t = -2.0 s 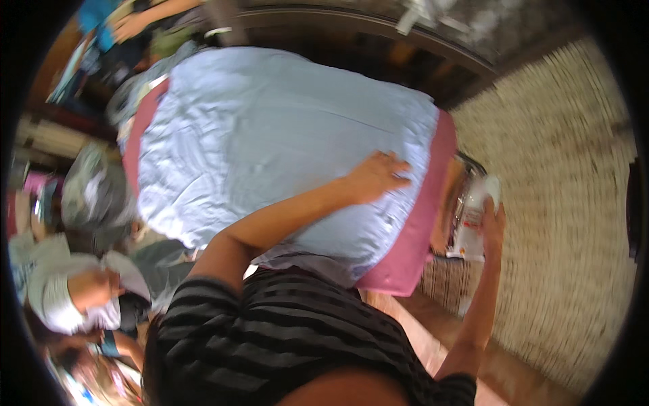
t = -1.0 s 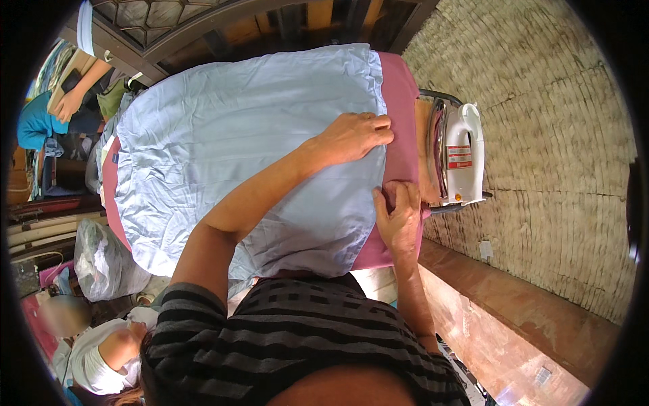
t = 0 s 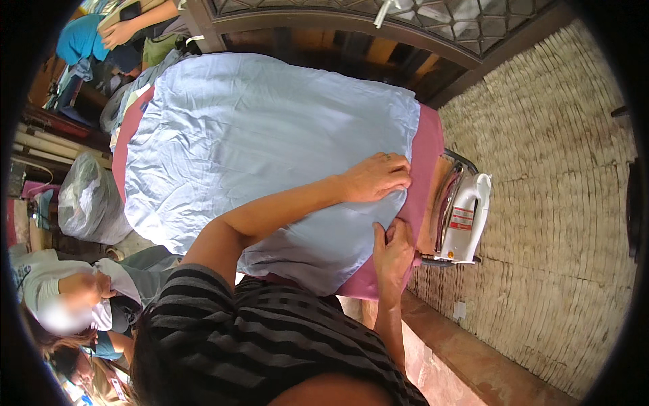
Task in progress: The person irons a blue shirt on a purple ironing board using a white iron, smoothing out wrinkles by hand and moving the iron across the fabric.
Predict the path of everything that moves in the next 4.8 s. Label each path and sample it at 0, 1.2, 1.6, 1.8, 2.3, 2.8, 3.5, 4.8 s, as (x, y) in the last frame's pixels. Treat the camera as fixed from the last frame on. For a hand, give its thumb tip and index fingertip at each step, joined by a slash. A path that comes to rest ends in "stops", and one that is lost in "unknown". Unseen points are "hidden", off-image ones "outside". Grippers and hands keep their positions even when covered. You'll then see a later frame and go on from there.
light blue shirt: (276, 160) (250, 153) (244, 153) (263, 160) (254, 163) (219, 152) (257, 158) (278, 165)
left hand: (402, 193)/(402, 189) (143, 180)/(135, 173) (160, 109)/(153, 100) (197, 78)/(192, 69) (201, 148)/(207, 135) (183, 146)/(184, 130) (193, 72)/(197, 65) (227, 103)/(229, 92)
right hand: (381, 227)/(390, 226) (459, 112)/(463, 113) (440, 106)/(444, 91) (384, 71)/(384, 56) (224, 67)/(234, 59) (255, 45)/(264, 40) (268, 68)/(287, 66) (416, 121)/(430, 116)

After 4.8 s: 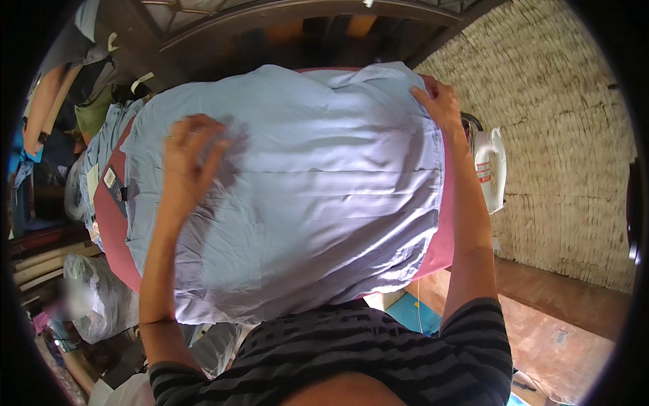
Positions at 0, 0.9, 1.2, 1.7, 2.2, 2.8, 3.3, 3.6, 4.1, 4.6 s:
light blue shirt: (292, 183) (271, 173) (279, 176) (287, 175) (286, 181) (296, 181) (304, 182) (294, 176) (288, 173) (288, 173)
left hand: (222, 144)/(218, 130) (424, 143)/(438, 148) (442, 150)/(446, 149) (455, 171)/(462, 166) (167, 259)/(151, 257) (181, 230)/(165, 221) (187, 206)/(170, 203) (170, 205)/(164, 214) (353, 209)/(346, 178) (330, 216)/(313, 185)
right hand: (413, 91)/(421, 80) (421, 212)/(439, 194) (421, 215)/(430, 205) (445, 235)/(451, 219) (244, 164)/(233, 153) (173, 140)/(163, 130) (429, 204)/(432, 190) (445, 200)/(447, 186) (424, 213)/(430, 190) (486, 171)/(491, 159)

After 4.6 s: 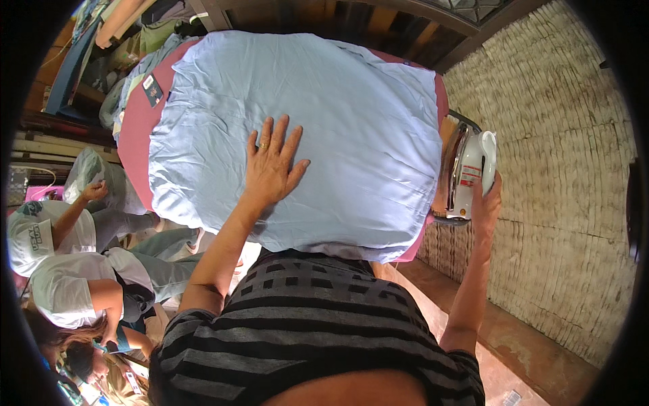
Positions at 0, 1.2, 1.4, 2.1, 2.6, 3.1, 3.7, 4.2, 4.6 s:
white iron: (473, 174) (363, 156) (350, 147) (294, 110) (255, 92) (242, 92) (258, 91) (246, 86) (321, 103)
left hand: (304, 161)/(297, 128) (241, 122)/(232, 104) (208, 103)/(195, 95) (195, 95)/(192, 101) (197, 96)/(194, 97) (196, 97)/(194, 99) (195, 96)/(193, 98) (193, 96)/(192, 97) (199, 92)/(194, 96)
right hand: (478, 180)/(488, 173) (362, 160)/(380, 145) (350, 148)/(370, 136) (288, 107)/(312, 94) (247, 86)/(265, 70) (235, 87)/(255, 72) (245, 87)/(265, 74) (228, 80)/(250, 69) (308, 97)/(327, 88)

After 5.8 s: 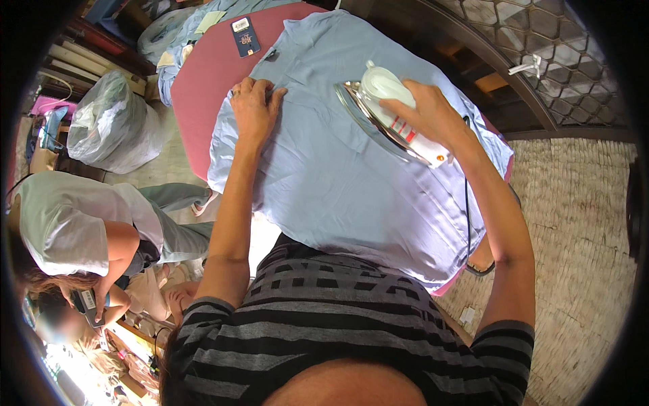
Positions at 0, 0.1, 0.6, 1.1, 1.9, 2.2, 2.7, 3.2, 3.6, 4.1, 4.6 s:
light blue shirt: (360, 144) (360, 146) (365, 143) (355, 133) (361, 153) (364, 159) (366, 148) (358, 139) stops
white iron: (393, 117) (409, 140) (407, 170) (407, 166) (404, 176) (408, 198) (398, 188) (390, 179) (391, 179) (375, 165) (402, 174)
left hand: (284, 90)/(268, 85) (282, 87)/(267, 85) (271, 80)/(268, 85) (274, 78)/(269, 81) (276, 73)/(269, 71) (297, 96)/(304, 84) (308, 111)/(315, 106) (312, 113)/(317, 107) (287, 84)/(277, 79) (285, 73)/(278, 74) (285, 73)/(278, 77)
right hand: (384, 104)/(402, 103) (402, 127)/(417, 123) (399, 161)/(417, 158) (405, 168)/(417, 157) (399, 175)/(410, 164) (405, 192)/(418, 184) (390, 181)/(407, 179) (384, 176)/(394, 162) (383, 177)/(396, 165) (365, 167)/(384, 160) (399, 176)/(413, 162)

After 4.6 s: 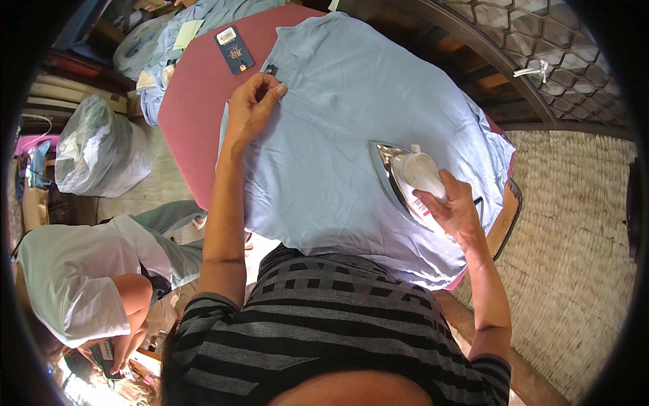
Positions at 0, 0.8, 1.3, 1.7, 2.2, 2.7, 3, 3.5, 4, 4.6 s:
white iron: (417, 190) (442, 184) (461, 198) (482, 235) (460, 230) (452, 258) (433, 291) (461, 259) (465, 277) (501, 240)
left hand: (285, 88)/(277, 91) (363, 148)/(351, 115) (360, 147)/(345, 113) (414, 199)/(426, 174) (408, 191)/(421, 162) (406, 190)/(422, 164) (413, 202)/(435, 181) (423, 216)/(445, 197) (422, 214)/(445, 197) (456, 239)/(467, 235)
right hand: (414, 194)/(426, 177) (437, 181)/(444, 169) (456, 197)/(460, 184) (487, 231)/(493, 220) (469, 223)/(473, 225) (461, 260)/(467, 255) (452, 292)/(449, 293) (476, 256)/(474, 263) (480, 276)/(483, 280) (515, 230)/(512, 231)

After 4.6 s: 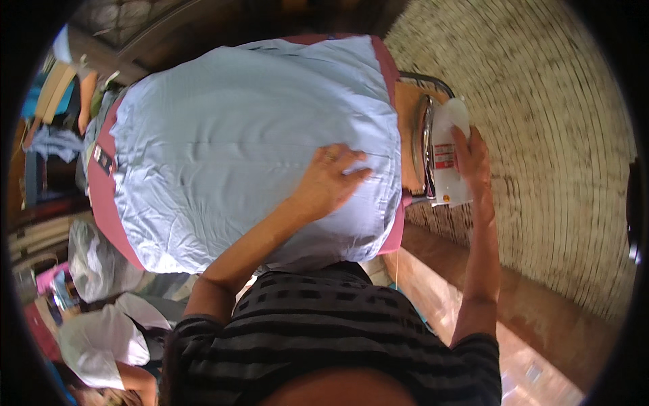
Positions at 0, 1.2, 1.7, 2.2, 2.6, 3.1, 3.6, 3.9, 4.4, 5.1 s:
light blue shirt: (259, 154) (265, 158) (262, 148) (269, 141) (270, 142) (275, 142) (277, 139) (280, 141) (278, 149) (275, 157)
left hand: (357, 187)/(368, 175) (415, 218)/(414, 196) (396, 213)/(406, 202) (416, 213)/(427, 199) (423, 220)/(434, 203) (148, 228)/(138, 229) (149, 241)/(144, 243) (139, 209)/(133, 209) (146, 91)/(141, 92) (147, 100)/(141, 98)
right hand: (454, 129)/(458, 133) (391, 102)/(394, 70) (370, 51)/(377, 34) (417, 34)/(415, 29) (420, 48)/(417, 39) (166, 117)/(157, 110) (133, 193)/(128, 189) (138, 115)/(135, 111) (211, 56)/(230, 52) (237, 58)/(237, 39)

